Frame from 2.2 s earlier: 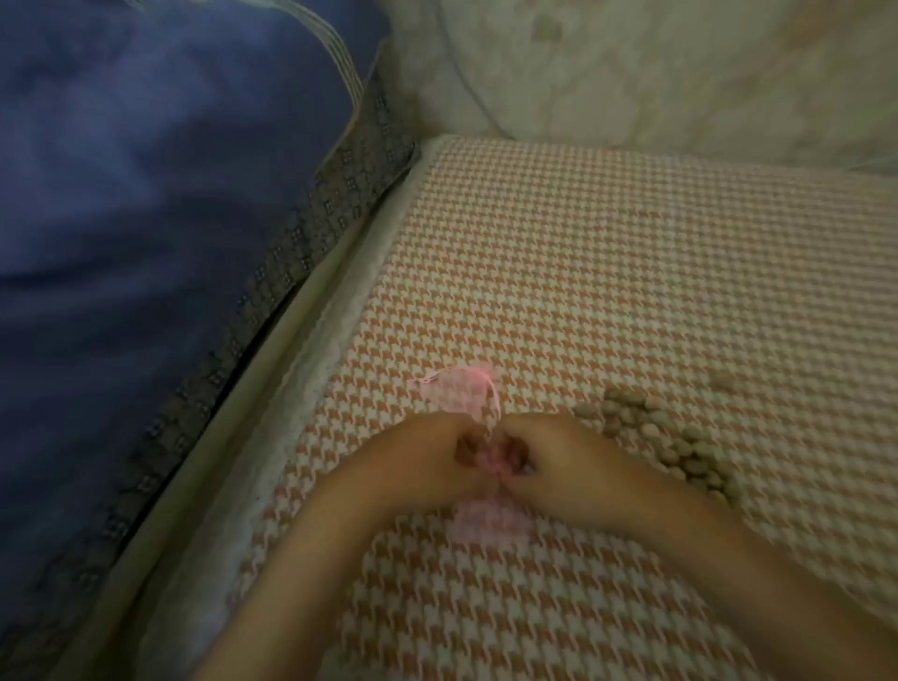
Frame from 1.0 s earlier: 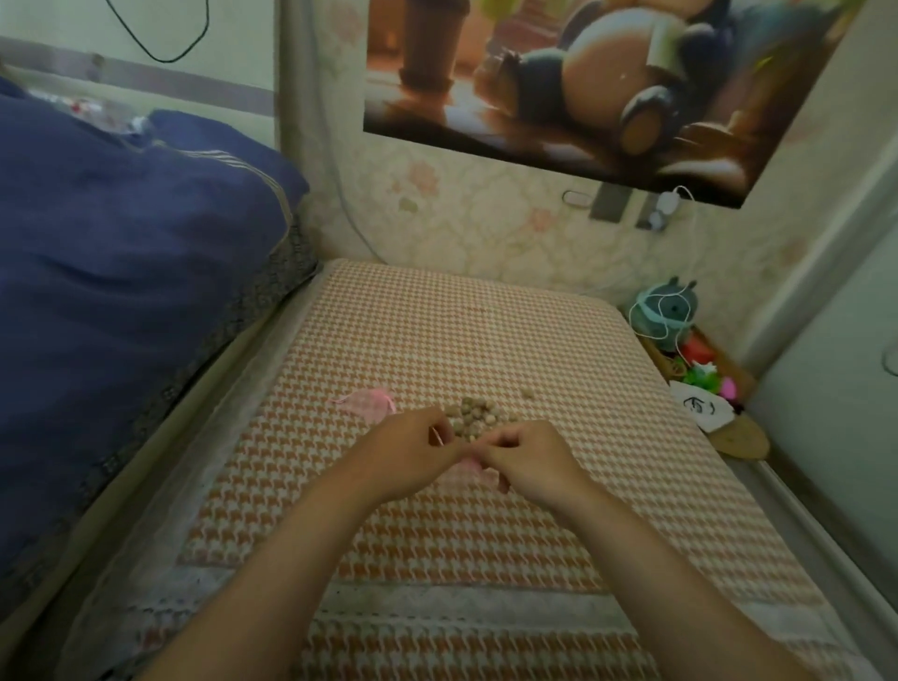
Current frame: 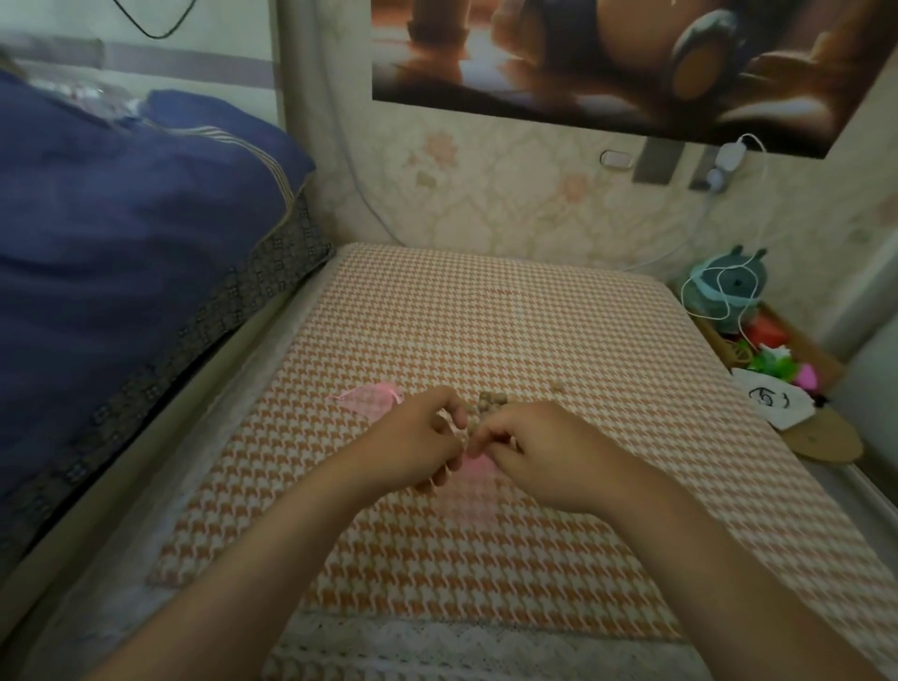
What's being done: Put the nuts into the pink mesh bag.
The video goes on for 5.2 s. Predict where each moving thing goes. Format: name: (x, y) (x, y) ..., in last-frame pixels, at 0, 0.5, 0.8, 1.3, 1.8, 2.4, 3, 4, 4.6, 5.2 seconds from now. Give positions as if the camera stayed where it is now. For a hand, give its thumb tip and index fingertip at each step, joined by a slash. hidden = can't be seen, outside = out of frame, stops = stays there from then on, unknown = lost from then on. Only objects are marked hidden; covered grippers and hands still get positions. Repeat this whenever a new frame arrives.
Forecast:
pink mesh drawstring bag: (470, 490) (464, 509) (486, 510) (486, 521) (485, 473) (492, 431) (480, 431) (481, 462) (497, 452) (498, 450)
left hand: (450, 442)/(461, 430) (442, 448)/(466, 468) (488, 462)/(480, 473) (484, 491)/(469, 486) (487, 441)/(461, 461) (480, 401)/(484, 408) (465, 405)/(478, 403) (488, 433)/(490, 432) (445, 405)/(464, 398) (498, 374)/(495, 368)
right hand: (479, 443)/(466, 456) (475, 477)/(482, 488) (489, 452)/(497, 471) (487, 501)/(509, 496) (485, 472)/(485, 463) (557, 397)/(537, 376) (542, 377)/(530, 365) (481, 423)/(471, 429) (515, 417)/(498, 425) (521, 414)/(496, 420)

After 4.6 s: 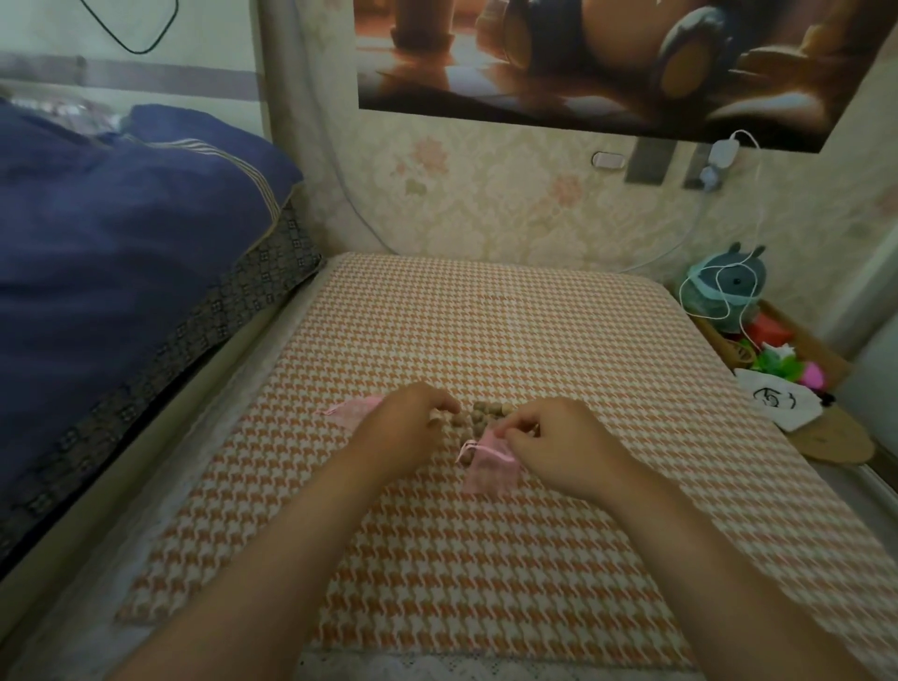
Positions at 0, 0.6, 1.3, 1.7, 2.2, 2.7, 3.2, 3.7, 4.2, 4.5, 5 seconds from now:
pink mesh drawstring bag: (490, 466) (492, 464) (496, 460) (451, 453) (438, 453) (446, 451) (443, 446) (438, 446) (444, 447) (437, 450) (500, 478)
left hand: (436, 418)/(456, 409) (489, 384)/(486, 377) (500, 423)/(498, 430) (429, 413)/(445, 418) (426, 424)/(438, 425) (433, 420)/(448, 418) (429, 415)/(442, 414) (431, 421)/(440, 410) (433, 419)/(443, 415) (432, 424)/(444, 414) (475, 412)/(483, 419)
right hand: (508, 428)/(490, 438) (515, 425)/(488, 432) (513, 429)/(490, 433) (490, 423)/(473, 421) (467, 447)/(478, 458) (446, 413)/(444, 404) (478, 398)/(467, 391) (464, 426)/(456, 429) (438, 399)/(439, 388) (434, 412)/(430, 408) (518, 441)/(543, 473)

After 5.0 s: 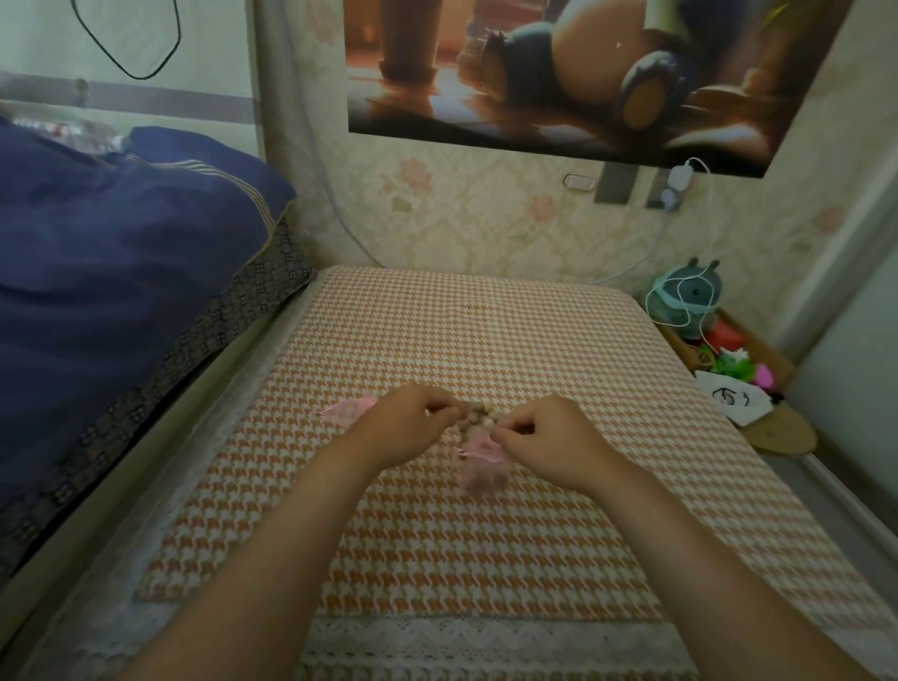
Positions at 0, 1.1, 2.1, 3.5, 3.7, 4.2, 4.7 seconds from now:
pink mesh drawstring bag: (483, 463) (514, 469) (505, 476) (490, 458) (486, 470) (477, 473) (471, 474)
left hand: (460, 406)/(467, 413) (531, 427)/(529, 442) (515, 433)/(513, 443) (482, 413)/(487, 427) (491, 428)/(486, 442) (472, 446)/(477, 449) (475, 437)/(480, 440)
right hand: (499, 430)/(520, 458) (531, 433)/(520, 448) (524, 457)/(511, 457) (505, 422)/(497, 430) (507, 434)/(496, 442) (489, 442)/(487, 438) (481, 462)/(474, 452)

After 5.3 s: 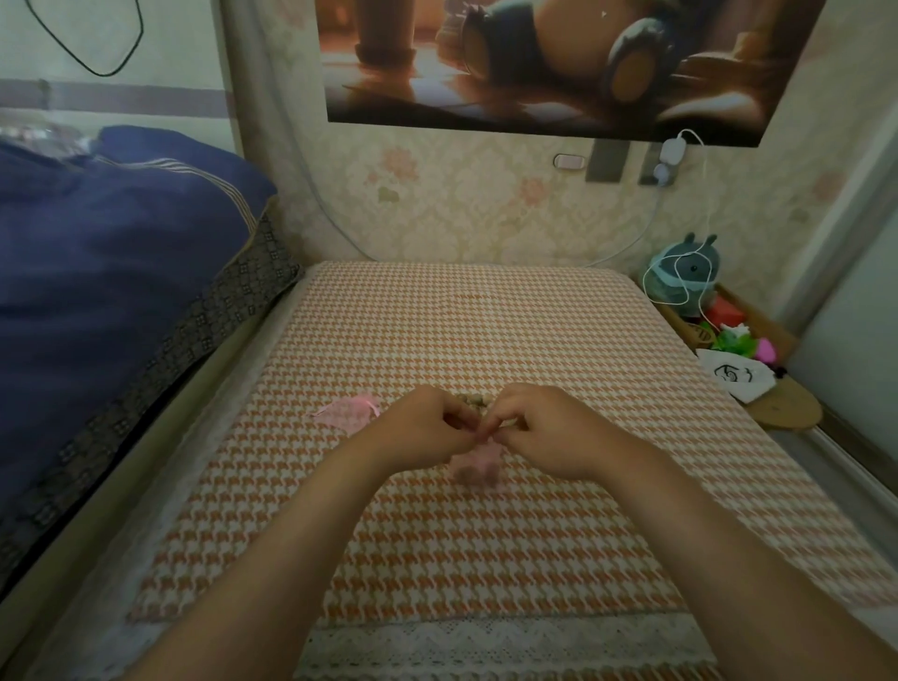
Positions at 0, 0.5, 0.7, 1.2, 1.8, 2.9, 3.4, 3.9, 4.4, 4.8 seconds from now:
pink mesh drawstring bag: (477, 461) (483, 449) (480, 448) (477, 452) (479, 449) (475, 449) (497, 447) (505, 448) stops
left hand: (473, 436)/(486, 430) (480, 422)/(489, 407) (482, 423)/(487, 406) (476, 422)/(492, 412) (480, 421)/(484, 415) (471, 421)/(487, 412) (450, 399)/(464, 394) (459, 431)/(474, 419) (515, 393)/(514, 385) (519, 412)/(520, 405)
right hand: (487, 431)/(473, 438) (545, 452)/(533, 444) (540, 455)/(533, 451) (472, 414)/(470, 406) (531, 436)/(523, 433) (469, 412)/(472, 414) (509, 420)/(501, 433) (512, 431)/(497, 416) (518, 428)/(508, 420) (518, 429)/(509, 427)

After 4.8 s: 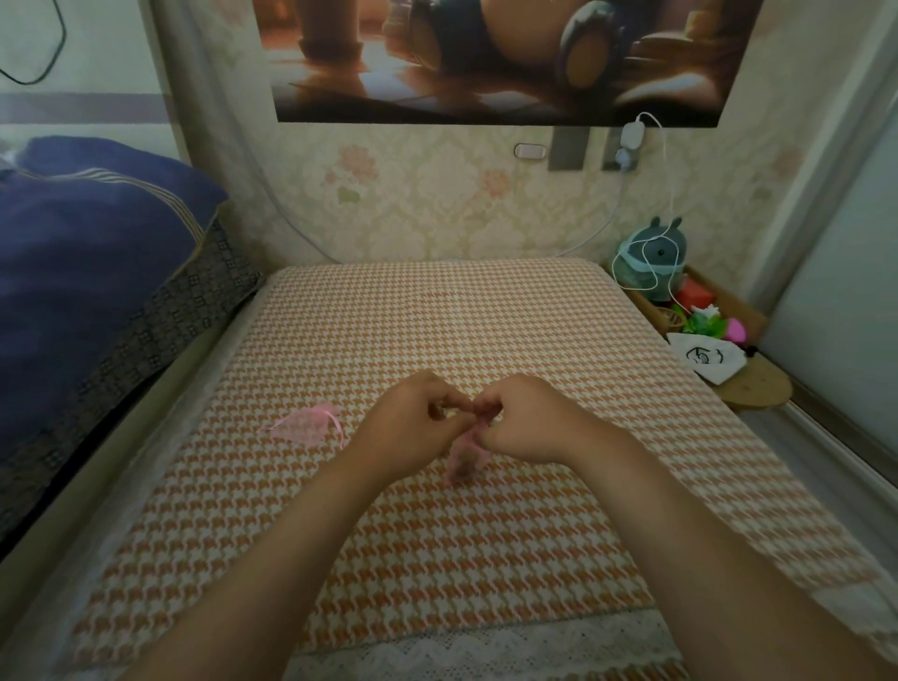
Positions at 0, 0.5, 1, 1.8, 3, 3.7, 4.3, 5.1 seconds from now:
pink mesh drawstring bag: (467, 454) (463, 451) (463, 451) (468, 451) (426, 447) (423, 447) (428, 444) (424, 451)
left hand: (474, 414)/(475, 407) (447, 440)/(450, 436) (460, 395)/(455, 387) (468, 404)/(453, 428) (427, 427)/(439, 413) (416, 420)/(426, 409) (426, 410)/(433, 410) (417, 430)/(427, 416)
right hand: (473, 432)/(466, 429) (468, 429)/(456, 412) (471, 433)/(457, 421) (474, 422)/(456, 420) (440, 402)/(439, 389) (441, 428)/(431, 430) (508, 407)/(474, 375) (406, 417)/(408, 411)

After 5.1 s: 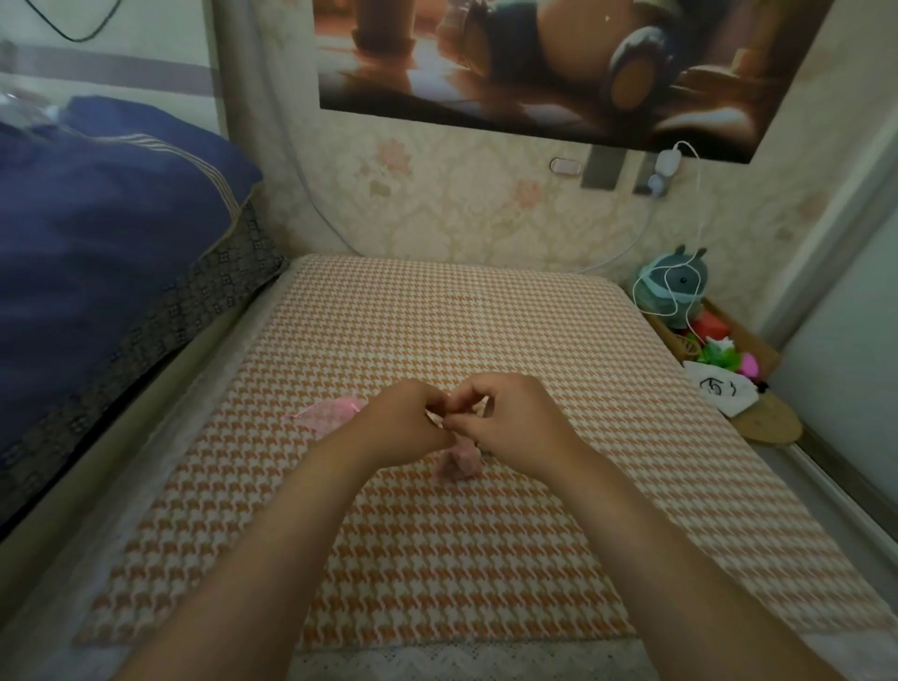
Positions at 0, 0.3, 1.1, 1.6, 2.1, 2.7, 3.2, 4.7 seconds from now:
left hand: (454, 433)/(463, 420) (463, 430)/(468, 410) (472, 423)/(475, 410) (468, 426)/(479, 417) (480, 481)/(480, 423) (484, 483)/(481, 409) (430, 409)/(452, 397) (440, 401)/(455, 389)
right hand: (445, 419)/(447, 413) (476, 403)/(461, 402) (515, 422)/(509, 418) (468, 416)/(460, 417) (479, 440)/(473, 440) (471, 442)/(464, 443) (484, 433)/(471, 433) (480, 439)/(478, 439)

